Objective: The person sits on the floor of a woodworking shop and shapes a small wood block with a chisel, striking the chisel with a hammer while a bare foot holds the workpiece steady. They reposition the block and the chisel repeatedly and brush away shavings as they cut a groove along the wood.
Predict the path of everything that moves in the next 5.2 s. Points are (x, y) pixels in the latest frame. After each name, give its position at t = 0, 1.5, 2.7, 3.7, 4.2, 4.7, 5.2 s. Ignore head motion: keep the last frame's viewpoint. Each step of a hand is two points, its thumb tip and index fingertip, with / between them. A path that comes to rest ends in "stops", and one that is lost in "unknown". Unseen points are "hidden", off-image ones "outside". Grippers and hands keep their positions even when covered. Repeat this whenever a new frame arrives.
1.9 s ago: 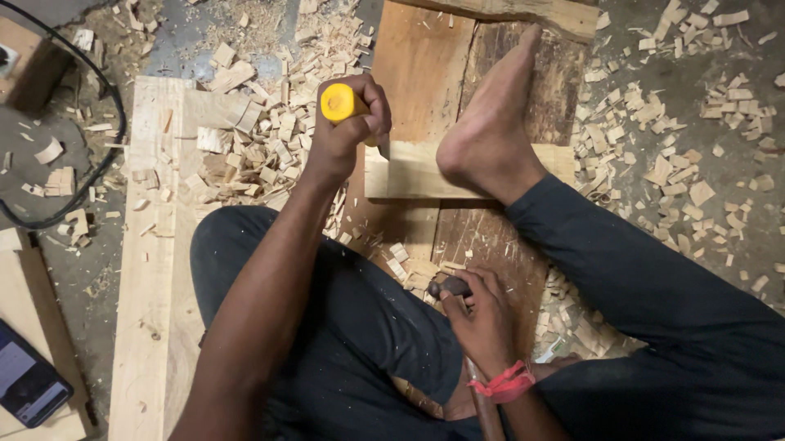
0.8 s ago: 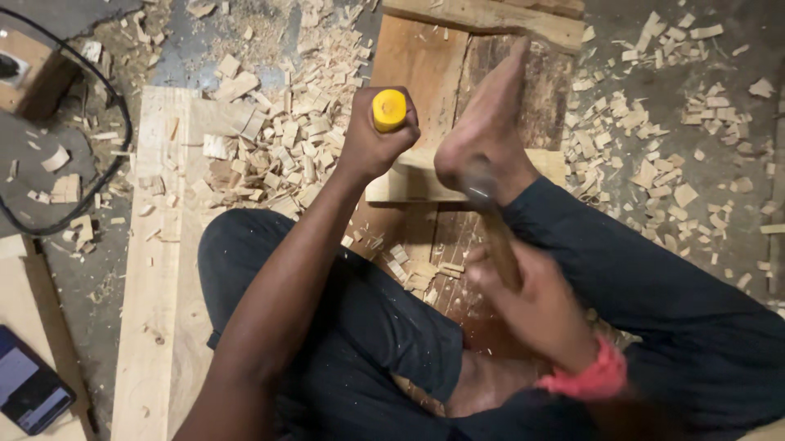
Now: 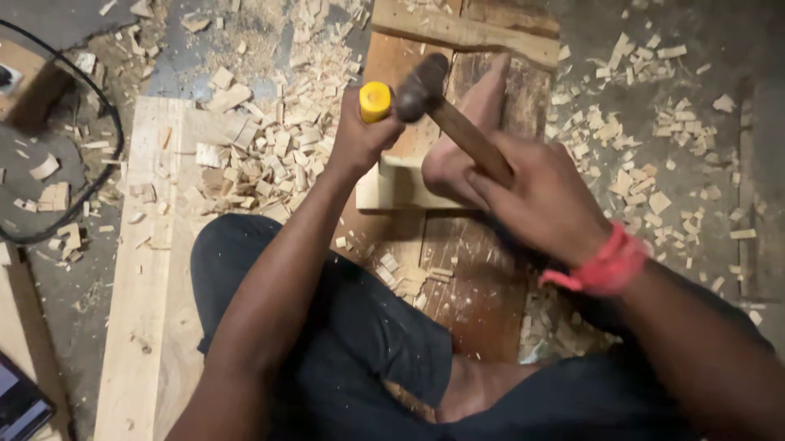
yellow-handled chisel: (375, 107) (384, 141) (383, 145) (342, 160) (364, 123) stops
ball-peen hammer with wooden handle: (476, 147) (562, 125) (508, 196) (503, 222) (527, 214) (523, 225) (519, 221)
left hand: (402, 122)/(395, 120) (409, 158)/(400, 156) (406, 157)/(398, 157) (374, 167)/(368, 164) (394, 133)/(381, 138) stops
right hand: (480, 178)/(485, 170) (432, 139)/(456, 97) (485, 222)/(503, 219) (491, 239)/(504, 226) (503, 231)/(513, 230) (496, 241)/(506, 235) (493, 238)/(501, 234)

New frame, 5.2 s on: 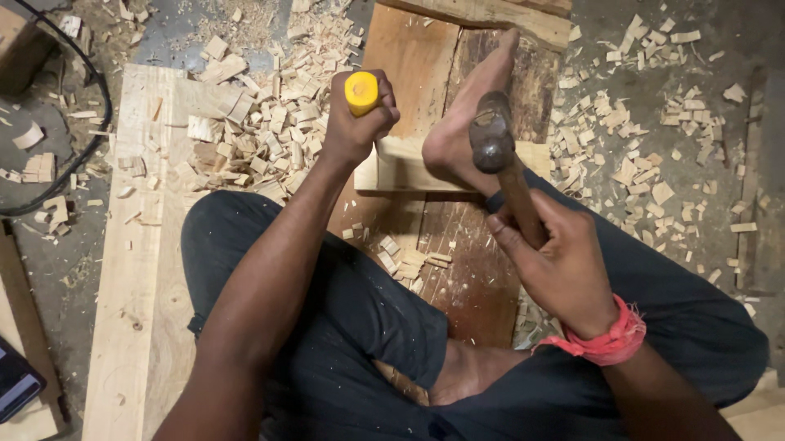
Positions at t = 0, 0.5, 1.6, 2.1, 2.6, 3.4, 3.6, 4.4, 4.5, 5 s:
yellow-handled chisel: (363, 98) (345, 102) (367, 102) (372, 97) (378, 96) (387, 97) (378, 96) (381, 107) stops
ball-peen hammer with wooden handle: (521, 206) (520, 180) (512, 190) (623, 169) (598, 116) (572, 59) (463, 125) (575, 102) (611, 168) (660, 128)
left hand: (392, 112)/(381, 114) (367, 112)/(366, 115) (391, 120)/(383, 120) (400, 117)/(389, 116) (405, 117)/(396, 112) (411, 121)/(400, 116) (411, 119)/(407, 107) (408, 128)/(398, 129) (407, 132)/(397, 132) (409, 136)/(397, 134)
right hand: (494, 222)/(503, 218) (489, 200)/(504, 202) (484, 202)/(496, 200) (446, 93)/(502, 18) (464, 87)/outside (445, 137)/(468, 94) (459, 144)/(474, 134) (524, 147)/(536, 143) (532, 110)/(545, 104) (400, 88)/(416, 59)

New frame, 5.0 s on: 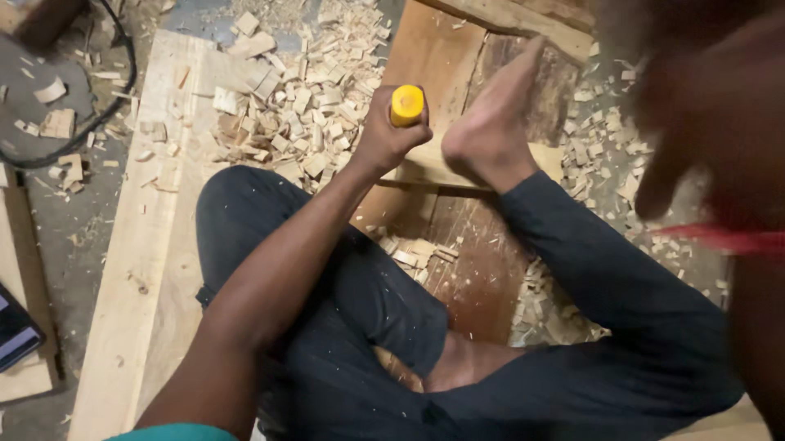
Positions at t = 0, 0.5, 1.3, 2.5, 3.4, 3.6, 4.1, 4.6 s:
yellow-handled chisel: (406, 107) (409, 110) (400, 91) hidden hidden (377, 115) (397, 75) (408, 100)
ball-peen hammer with wooden handle: (675, 147) (475, 58) (532, 182) (467, 165) (484, 165) (512, 169) (536, 175) (515, 98)
left hand: (430, 132)/(419, 129) (430, 132)/(422, 124) (423, 107)/(416, 105) (430, 143)/(420, 139) (424, 156)/(419, 148) (394, 127)/(383, 106) (431, 82)/(420, 81) (438, 109)/(430, 104)
right hand: (434, 84)/(451, 58) (454, 121)/(474, 109) (513, 209)/(516, 206) (486, 186)/(493, 169) (484, 172)/(499, 148) (494, 194)/(502, 193) (507, 202)/(516, 209) (479, 131)/(501, 125)

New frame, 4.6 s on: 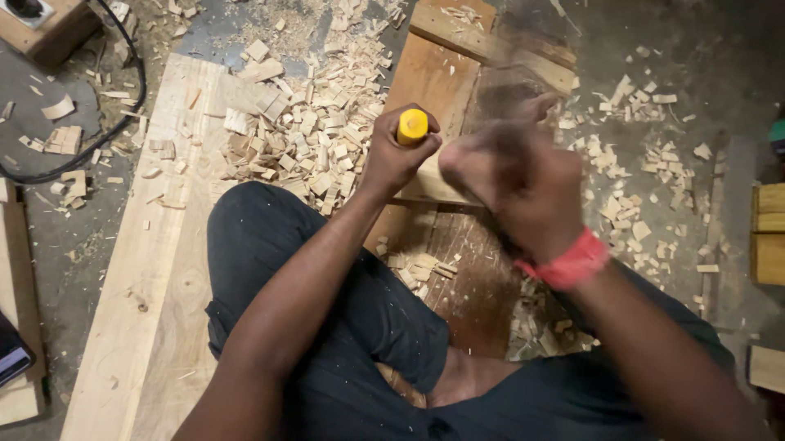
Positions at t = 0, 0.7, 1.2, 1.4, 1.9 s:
yellow-handled chisel: (411, 127) (345, 140) (352, 139) (357, 134) (350, 146)
ball-peen hammer with wooden handle: (515, 129) (472, 135) (395, 79) (371, 62) (367, 69)
left hand: (438, 135)/(431, 131) (325, 111)/(320, 113) (344, 110)/(343, 114) (349, 113)/(351, 117) (340, 125)/(333, 125)
right hand: (483, 156)/(503, 152) (446, 125)/(448, 81) (337, 67)/(286, 44) (326, 68)/(294, 45) (324, 75)/(287, 42)

